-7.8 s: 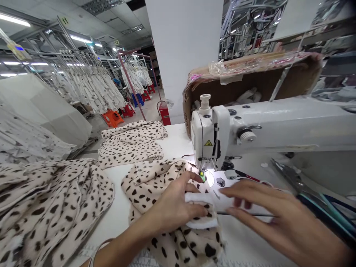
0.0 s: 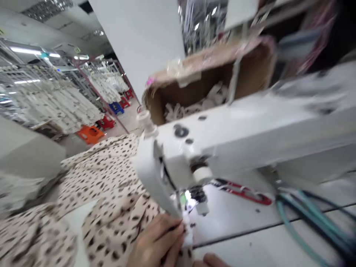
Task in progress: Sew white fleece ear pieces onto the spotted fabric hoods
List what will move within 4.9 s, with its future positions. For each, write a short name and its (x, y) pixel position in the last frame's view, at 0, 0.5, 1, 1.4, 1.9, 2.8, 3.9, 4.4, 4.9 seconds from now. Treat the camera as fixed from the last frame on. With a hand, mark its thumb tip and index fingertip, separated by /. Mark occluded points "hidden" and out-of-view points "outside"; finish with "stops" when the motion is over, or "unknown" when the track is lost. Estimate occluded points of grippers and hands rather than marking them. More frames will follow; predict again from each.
spotted fabric hood: (128, 226) (129, 230) (129, 234) (130, 238) (132, 232) (133, 236) (132, 235) (131, 236) (131, 228)
white-edged fleece ear piece: (185, 230) (182, 226) (179, 222) (176, 218) (176, 215) (175, 210) (178, 208) (168, 205) (163, 197)
red thread snips: (244, 193) (235, 190) (228, 187) (214, 198) (196, 213) (193, 211) (194, 211) (203, 212) hidden

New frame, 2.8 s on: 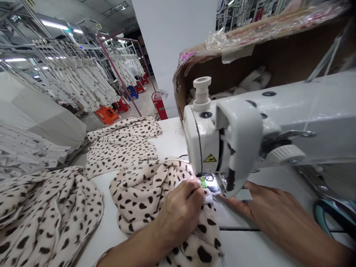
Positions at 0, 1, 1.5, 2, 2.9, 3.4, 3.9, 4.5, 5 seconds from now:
spotted fabric hood: (159, 204) (157, 202) (157, 203) (155, 197) (158, 192) (154, 196) (138, 237) (143, 243) (158, 228)
white-edged fleece ear piece: (200, 191) (203, 190) (193, 185) (187, 176) (187, 174) (188, 174) (175, 205) (177, 226) hidden
red thread snips: (222, 194) (223, 196) (234, 199) hidden hidden hidden hidden (265, 192) (265, 192)
left hand: (201, 194)/(210, 192) (199, 191)/(206, 193) (202, 198)/(210, 197) (196, 187)/(205, 192) (190, 183)/(196, 193) (188, 185)/(197, 191) (179, 208)/(184, 186) (169, 224)/(171, 228) (155, 210)/(162, 228)
right hand: (243, 194)/(238, 199) (241, 192)/(235, 193) (230, 196)/(247, 207) (237, 185)/(246, 192) (251, 190)/(250, 184) (248, 186)/(248, 180) (255, 184)/(249, 186) (204, 236)/(193, 231) unknown

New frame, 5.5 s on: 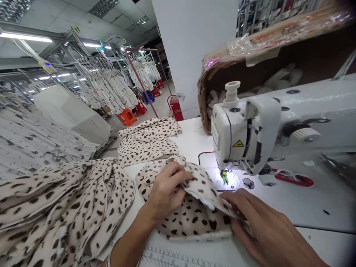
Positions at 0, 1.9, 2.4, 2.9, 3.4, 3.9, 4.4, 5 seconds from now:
spotted fabric hood: (186, 204) (182, 218) (195, 224) (211, 224) (206, 222) (197, 212) (195, 221) (190, 230)
white-edged fleece ear piece: hidden (181, 158) (195, 160) (208, 159) (199, 162) (194, 163) (195, 165) (196, 167)
white-edged fleece ear piece: hidden hidden hidden hidden hidden (261, 203) (263, 195) (243, 194)
left hand: (179, 181)/(193, 181) (205, 199)/(210, 181) (227, 216)/(219, 160) (208, 165)/(206, 157) (221, 193)/(225, 194) (190, 163)/(192, 165) (198, 172)/(193, 156) (188, 171)/(192, 153)

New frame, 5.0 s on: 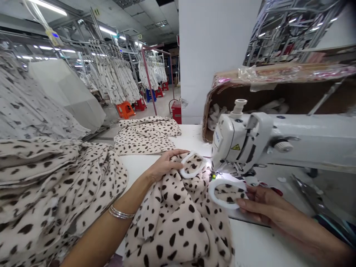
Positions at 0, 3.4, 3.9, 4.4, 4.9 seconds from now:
spotted fabric hood: (178, 219) (180, 192) (186, 194) (183, 190) (177, 192)
white-edged fleece ear piece: (192, 165) (193, 157) stops
white-edged fleece ear piece: (228, 194) (208, 199) (211, 198) (212, 198) (208, 199)
left hand: (185, 166)/(190, 153) (209, 192)/(207, 193) (213, 190)/(207, 193) (210, 192)/(207, 193) (211, 189)/(208, 192)

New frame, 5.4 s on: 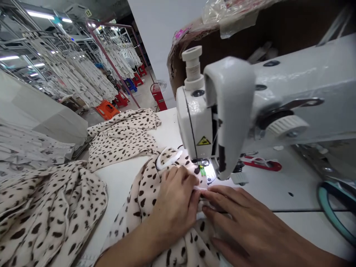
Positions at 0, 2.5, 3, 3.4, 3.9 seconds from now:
spotted fabric hood: (156, 211) (156, 205) (163, 202) (162, 198) (163, 198)
white-edged fleece ear piece: (201, 202) (203, 199) (204, 188) (203, 184) (203, 184)
red thread snips: (260, 163) hidden (226, 184) (220, 180) (217, 177)
left hand: (196, 190)/(200, 192) (201, 204)/(204, 209) (203, 189)/(206, 194) (199, 187)/(205, 183) (198, 183)/(204, 183)
right hand: (216, 228)/(203, 212) (270, 171)/(257, 166) (230, 181)/(242, 194) (232, 180)/(234, 193) (241, 176)/(239, 190)

